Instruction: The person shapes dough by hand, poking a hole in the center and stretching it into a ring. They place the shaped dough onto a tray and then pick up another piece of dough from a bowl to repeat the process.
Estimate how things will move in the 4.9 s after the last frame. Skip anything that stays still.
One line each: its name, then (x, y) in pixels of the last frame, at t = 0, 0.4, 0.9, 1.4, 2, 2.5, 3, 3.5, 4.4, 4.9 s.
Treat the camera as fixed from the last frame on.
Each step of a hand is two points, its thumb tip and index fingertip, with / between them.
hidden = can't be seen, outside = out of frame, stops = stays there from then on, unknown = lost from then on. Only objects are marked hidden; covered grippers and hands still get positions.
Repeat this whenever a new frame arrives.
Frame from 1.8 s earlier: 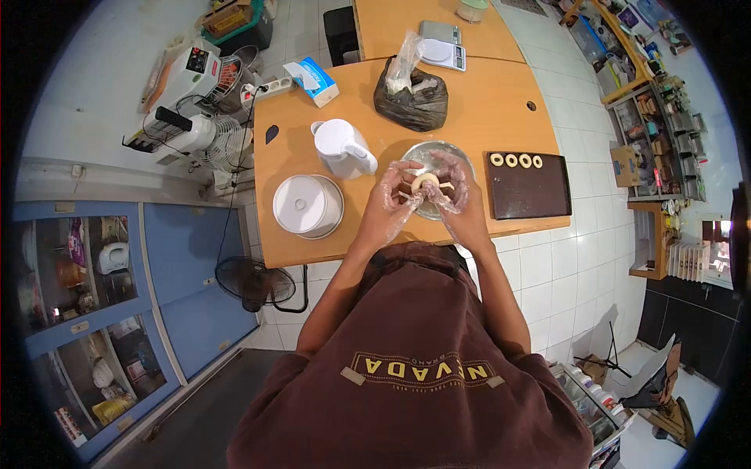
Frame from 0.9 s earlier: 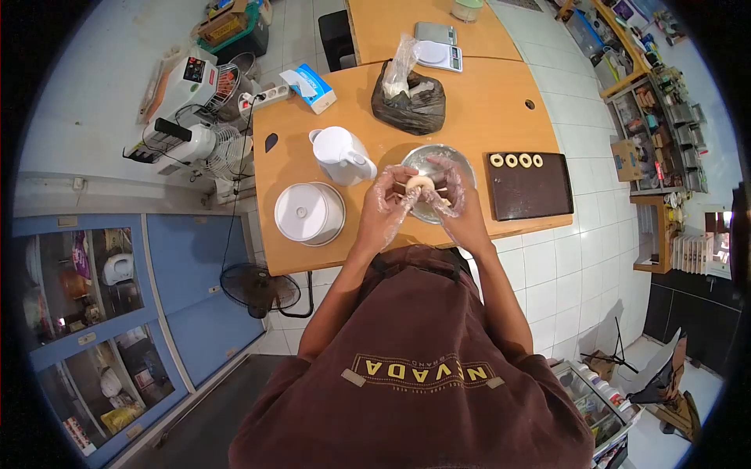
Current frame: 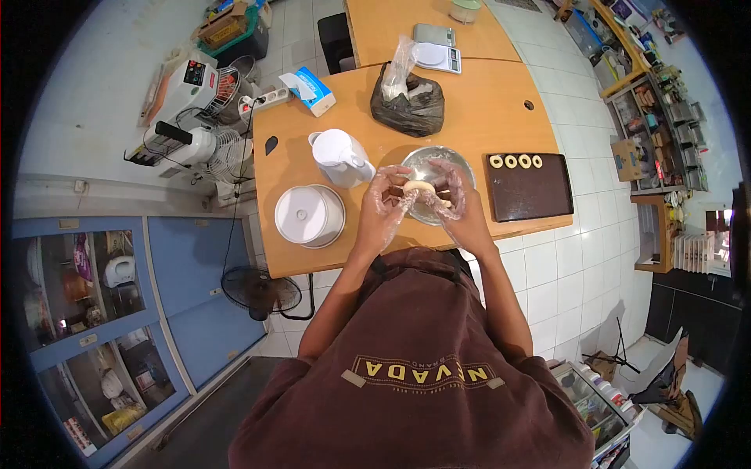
left hand: (415, 198)/(412, 172) (417, 194)/(411, 170) (413, 194)/(411, 175) (414, 197)/(412, 176) (419, 190)/(414, 170) (418, 191)/(415, 169) (421, 197)/(422, 181) (421, 191)/(419, 181) (422, 189)/(422, 181) (425, 185)/(424, 181)
right hand: (427, 195)/(431, 163) (426, 197)/(429, 165) (427, 198)/(432, 164) (429, 192)/(435, 160) (424, 195)/(429, 161) (431, 194)/(437, 161) (437, 196)/(436, 174) stops

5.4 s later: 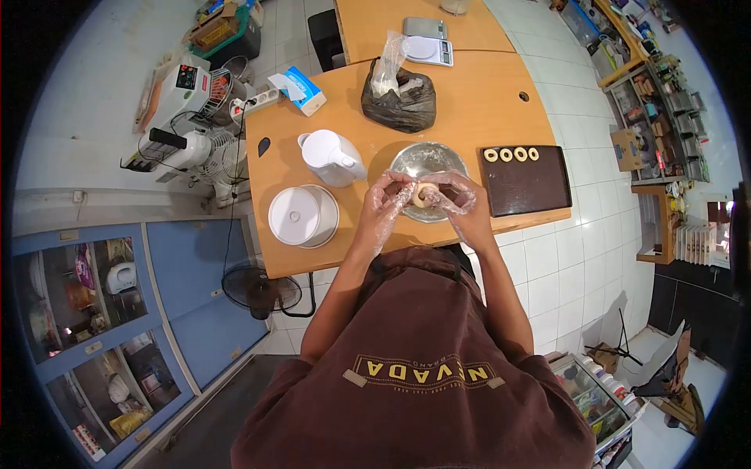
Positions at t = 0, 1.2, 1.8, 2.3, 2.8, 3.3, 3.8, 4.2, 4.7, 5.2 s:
dough ring: (425, 193) (421, 191) (420, 190) (413, 188) (413, 181) (439, 177) (468, 174) (501, 172) (551, 173) (550, 176)
left hand: (411, 188)/(409, 184) (413, 196)/(411, 186) (412, 200)/(413, 186) (408, 196)/(407, 181) (404, 179)/(404, 174) (435, 183)/(427, 165) (466, 181)/(460, 163) (503, 179)/(497, 161) (551, 177)/(547, 161) (545, 182)/(543, 166)
right hand: (429, 195)/(425, 181) (428, 197)/(423, 182) (424, 200)/(423, 175) (422, 199)/(419, 174) (424, 191)/(420, 165) (449, 186)/(447, 158) (480, 180)/(474, 156) (509, 183)/(502, 159) (557, 182)/(554, 161) (557, 184)/(557, 162)

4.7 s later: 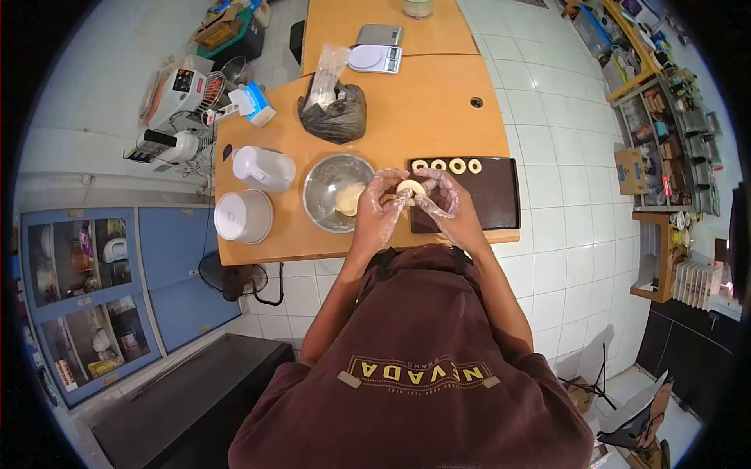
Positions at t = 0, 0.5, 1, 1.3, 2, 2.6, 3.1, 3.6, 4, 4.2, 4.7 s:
dough ring: (410, 189) (410, 193) (388, 192) (390, 197) (450, 179) (520, 179) (531, 179) (526, 181) (514, 200) (508, 200) (500, 183)
left hand: (409, 194)/(407, 175) (403, 199)/(403, 182) (378, 200)/(381, 182) (384, 203)/(385, 189) (452, 187)/(451, 171) (515, 186)/(516, 170) (532, 186)/(528, 173) (529, 183)/(526, 172) (509, 201)/(509, 195) (502, 200)/(502, 196) (496, 186)/(495, 184)
right hand: (418, 199)/(417, 175) (418, 202)/(420, 176) (391, 202)/(396, 173) (391, 209)/(398, 183) (455, 190)/(457, 166) (531, 184)/(531, 160) (540, 184)/(541, 159) (536, 189)/(534, 167) (520, 204)/(518, 196) (515, 202)/(513, 195) (508, 182)/(506, 174)

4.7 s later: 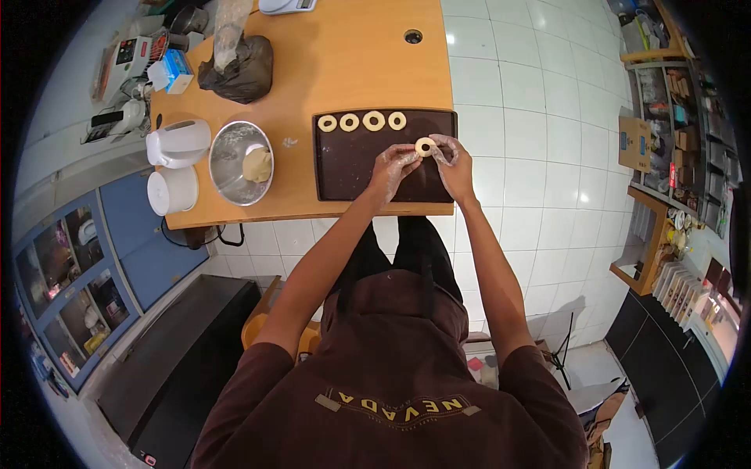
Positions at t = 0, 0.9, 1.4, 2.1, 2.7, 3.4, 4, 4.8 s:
dough ring: (425, 147) (418, 122) stops
left hand: (415, 152)/(415, 148) (414, 132)/(414, 129) (393, 164)/(397, 163) (336, 210)/(346, 205) (235, 273)/(243, 265) (218, 229)/(226, 223) (259, 179)/(247, 151) (269, 179)/(258, 149)
right hand: (432, 147)/(431, 136) (422, 121)/(422, 111) (437, 148)/(435, 137) (391, 206)/(386, 195) (261, 256)/(258, 248) (244, 208)/(243, 198) (261, 169)/(264, 161) (246, 164)/(257, 142)

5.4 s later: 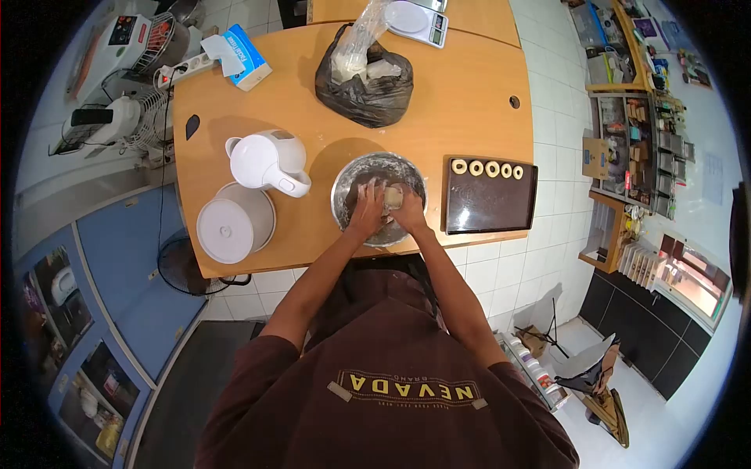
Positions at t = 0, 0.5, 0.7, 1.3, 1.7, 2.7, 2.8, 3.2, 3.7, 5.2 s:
large lump of dough: (388, 197) (390, 197) (390, 197) (381, 200) (368, 197) (369, 198) (369, 198) (370, 198) (370, 199) (380, 210)
small piece of dough: hidden hidden hidden (400, 209) (400, 205) (405, 202) (405, 200) (407, 206) (403, 198) (426, 211)
left hand: (387, 218)/(383, 182) (391, 214)/(390, 184) (388, 211)/(390, 183) (388, 209)/(390, 186) (393, 212)/(396, 187) (399, 209)/(402, 185) (399, 209)/(401, 186) (401, 202)/(405, 189) (397, 200)/(399, 184) (395, 194)/(386, 172)
right hand: (390, 204)/(394, 186) (393, 205)/(398, 188) (395, 203)/(398, 188) (401, 214)/(404, 201) (399, 208)/(402, 199) (402, 205)/(405, 195) (403, 204)/(405, 192) (406, 211)/(410, 199) (398, 203)/(406, 185) (423, 214)/(427, 203)

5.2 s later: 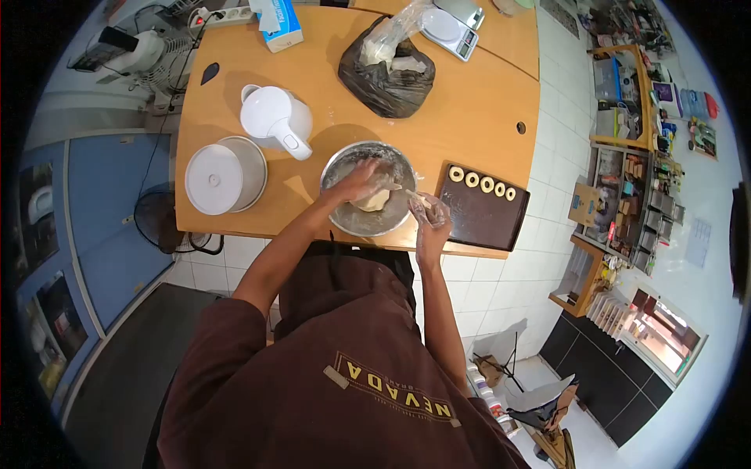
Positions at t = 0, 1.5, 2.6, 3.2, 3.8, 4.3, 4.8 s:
small piece of dough: (420, 202) hidden hidden hidden hidden hidden (368, 383)
left hand: (390, 183)/(386, 162) (460, 283)/(489, 211) (360, 422)/(400, 202) (321, 350)/(398, 153) (286, 326)/(413, 140) (258, 258)/(373, 125) (215, 413)/(355, 100)
right hand: (416, 204)/(423, 195) (499, 329)/(514, 257) (427, 379)/(492, 219) (468, 373)/(488, 186) (368, 329)/(426, 190) unknown

